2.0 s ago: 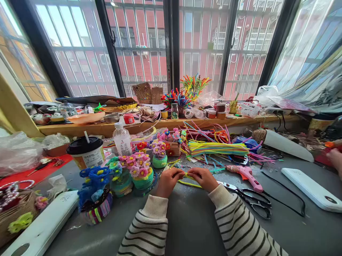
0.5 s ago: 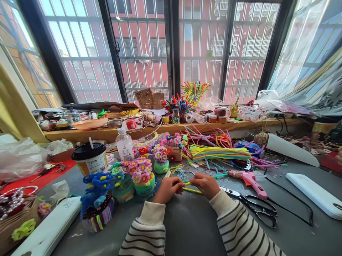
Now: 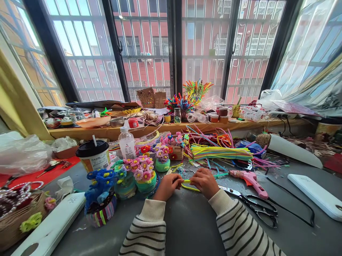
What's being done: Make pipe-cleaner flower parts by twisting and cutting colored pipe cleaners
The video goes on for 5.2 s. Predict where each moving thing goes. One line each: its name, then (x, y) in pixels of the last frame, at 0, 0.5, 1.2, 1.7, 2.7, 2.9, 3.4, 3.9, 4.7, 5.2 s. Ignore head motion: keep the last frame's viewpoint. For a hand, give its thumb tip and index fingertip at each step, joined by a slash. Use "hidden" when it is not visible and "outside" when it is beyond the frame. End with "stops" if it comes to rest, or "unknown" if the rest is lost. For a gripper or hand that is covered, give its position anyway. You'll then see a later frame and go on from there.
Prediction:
yellow pipe cleaner: (186, 181) (186, 180) (186, 179) (191, 174) (191, 173) (192, 175) (187, 174) (172, 166) (184, 177) (184, 178)
yellow pipe cleaner: (191, 188) (191, 188) (191, 188) (191, 188) (191, 188) (191, 188) (191, 188) (190, 188) (189, 166) (198, 164)
left hand: (183, 179)/(183, 184) (181, 178)/(182, 183) (182, 179)/(183, 181) (183, 179)/(183, 184) (190, 177)/(194, 179) (194, 182)/(196, 186) (191, 178)/(193, 184) (174, 167)/(176, 174) (195, 180)/(190, 183) (192, 180)/(193, 186)
right hand: (191, 183)/(189, 182) (192, 181)/(191, 181) (191, 179)/(191, 178) (196, 171)/(195, 176) (194, 172)/(192, 175) (194, 172)/(193, 175) (193, 174)/(192, 174) (201, 190)/(200, 192) (193, 170)/(192, 171) (198, 168)/(197, 167)

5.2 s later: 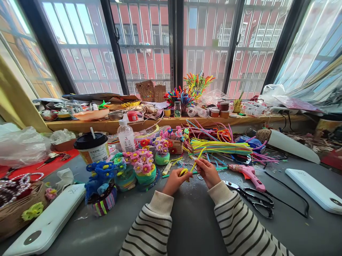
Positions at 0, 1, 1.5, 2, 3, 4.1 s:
yellow pipe cleaner: (183, 171) (179, 172) (178, 172) (174, 170) (177, 171) (170, 167)
yellow pipe cleaner: (198, 158) (196, 198) stops
teal pipe cleaner: (220, 169) (220, 169) (205, 156) (208, 153) (206, 155) (205, 150)
left hand: (192, 173)/(192, 178) (179, 176)/(179, 174) (181, 172)/(181, 171) (176, 169)/(176, 169) (182, 170)/(182, 173) (169, 169)/(171, 164)
right hand: (197, 161)/(196, 161) (191, 189)/(193, 189) (187, 166)/(186, 168) (213, 152)/(213, 152) (196, 159)/(192, 161) (236, 149)/(234, 150)

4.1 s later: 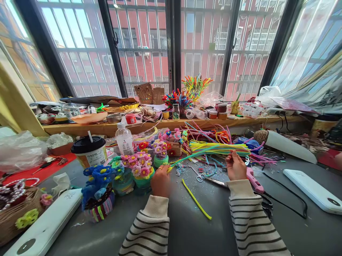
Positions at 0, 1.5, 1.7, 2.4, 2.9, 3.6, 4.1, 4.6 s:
yellow pipe cleaner: (169, 169) (169, 170) (170, 170) (170, 170) (167, 170) (166, 169) (174, 174) (174, 175)
teal pipe cleaner: (203, 152) (185, 168) (184, 169) (186, 170) (185, 169) (186, 170) (193, 169) (198, 166)
left hand: (168, 171)/(170, 167) (178, 169)/(175, 162) (179, 170)/(177, 164) (178, 170)/(179, 171) (176, 168)/(177, 167) (176, 169)/(177, 167) (173, 175)/(178, 172) (183, 178)/(184, 179)
right hand: (234, 151)/(232, 152) (194, 169)/(189, 170) (194, 172)/(189, 173) (194, 171)/(193, 176) (193, 171)/(192, 176) (196, 168)/(196, 175) (200, 169)/(200, 172) (217, 160)/(217, 166)

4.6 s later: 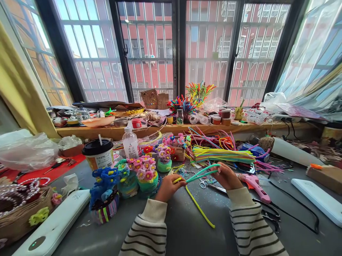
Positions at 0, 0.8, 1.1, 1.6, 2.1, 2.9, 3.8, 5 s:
yellow pipe cleaner: (177, 180) (177, 181) (175, 179) (171, 175) (169, 174) (171, 175) (177, 180) (180, 182)
teal pipe cleaner: (202, 172) (198, 170) (194, 166) (187, 161) (182, 156) (184, 157) (195, 165) (195, 165)
large black-handled scissors: (253, 202) (253, 202) (245, 201) (242, 201) (226, 181) (199, 174) (209, 167) (208, 170)
left hand: (186, 183)/(187, 185) (185, 185)/(184, 188) (183, 181)/(182, 185) (180, 175)/(179, 179) (177, 173)/(176, 176) (178, 173)/(176, 176) (183, 179)/(182, 182) (188, 182)/(186, 185)
right hand: (221, 167)/(220, 172) (218, 165)/(215, 163) (256, 209)/(248, 199) (263, 219)/(256, 216) (253, 202)/(230, 200) (218, 187)/(201, 194) (224, 181)/(209, 181) (225, 188)/(213, 189)

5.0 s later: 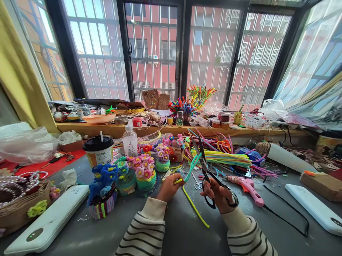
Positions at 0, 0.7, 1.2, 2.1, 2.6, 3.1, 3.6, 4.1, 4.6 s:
yellow pipe cleaner: (178, 181) (170, 175) (169, 174) (177, 179) (182, 189) (177, 182) (178, 178) (178, 180) (176, 177)
yellow pipe cleaner: (194, 208) (194, 208) (194, 208) (194, 208) (197, 199) (197, 189) stops
teal pipe cleaner: (192, 166) (185, 155) (184, 155) (200, 166) (205, 170) (207, 168) (196, 169) (201, 170) (197, 170)
teal pipe cleaner piece: hidden (187, 162) (185, 159) (207, 168) (214, 170) (217, 168) (209, 167) (198, 186) (198, 186)
large black-handled scissors: (206, 170) (202, 169) (216, 181) (241, 203) stops
left hand: (185, 182)/(184, 185) (177, 173)/(176, 175) (174, 171)/(175, 174) (183, 179)/(184, 182) (186, 194)/(186, 192) (182, 184)/(182, 183) (183, 177)/(184, 182) (185, 179)/(187, 180) (184, 177)/(184, 183)
right hand: (221, 189)/(209, 189) (220, 191)/(200, 181) unknown

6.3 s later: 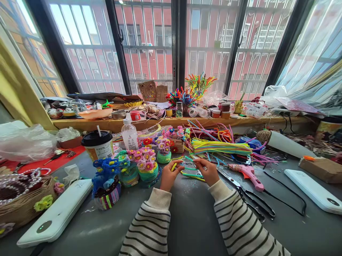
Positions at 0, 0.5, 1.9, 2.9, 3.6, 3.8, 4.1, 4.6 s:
yellow pipe cleaner: (174, 166) (174, 168) (178, 169) (177, 168) hidden hidden hidden (192, 164)
teal pipe cleaner: (187, 162) (186, 165) (187, 167) (190, 166) (186, 170) (186, 173) (192, 175) (193, 166)
left hand: (184, 167)/(183, 162) (183, 167)/(183, 161) (184, 169)/(184, 166) (185, 168)/(185, 172) (178, 158)/(186, 163) (186, 161)/(190, 167) (191, 163)/(197, 164) (193, 168)/(192, 164)
right hand: (196, 163)/(193, 163) (194, 166)/(189, 165) (193, 170)/(189, 164) (195, 164)/(194, 166) (193, 167)/(187, 162) (192, 169)/(186, 164) (192, 168)/(191, 164) (195, 166)/(195, 164)

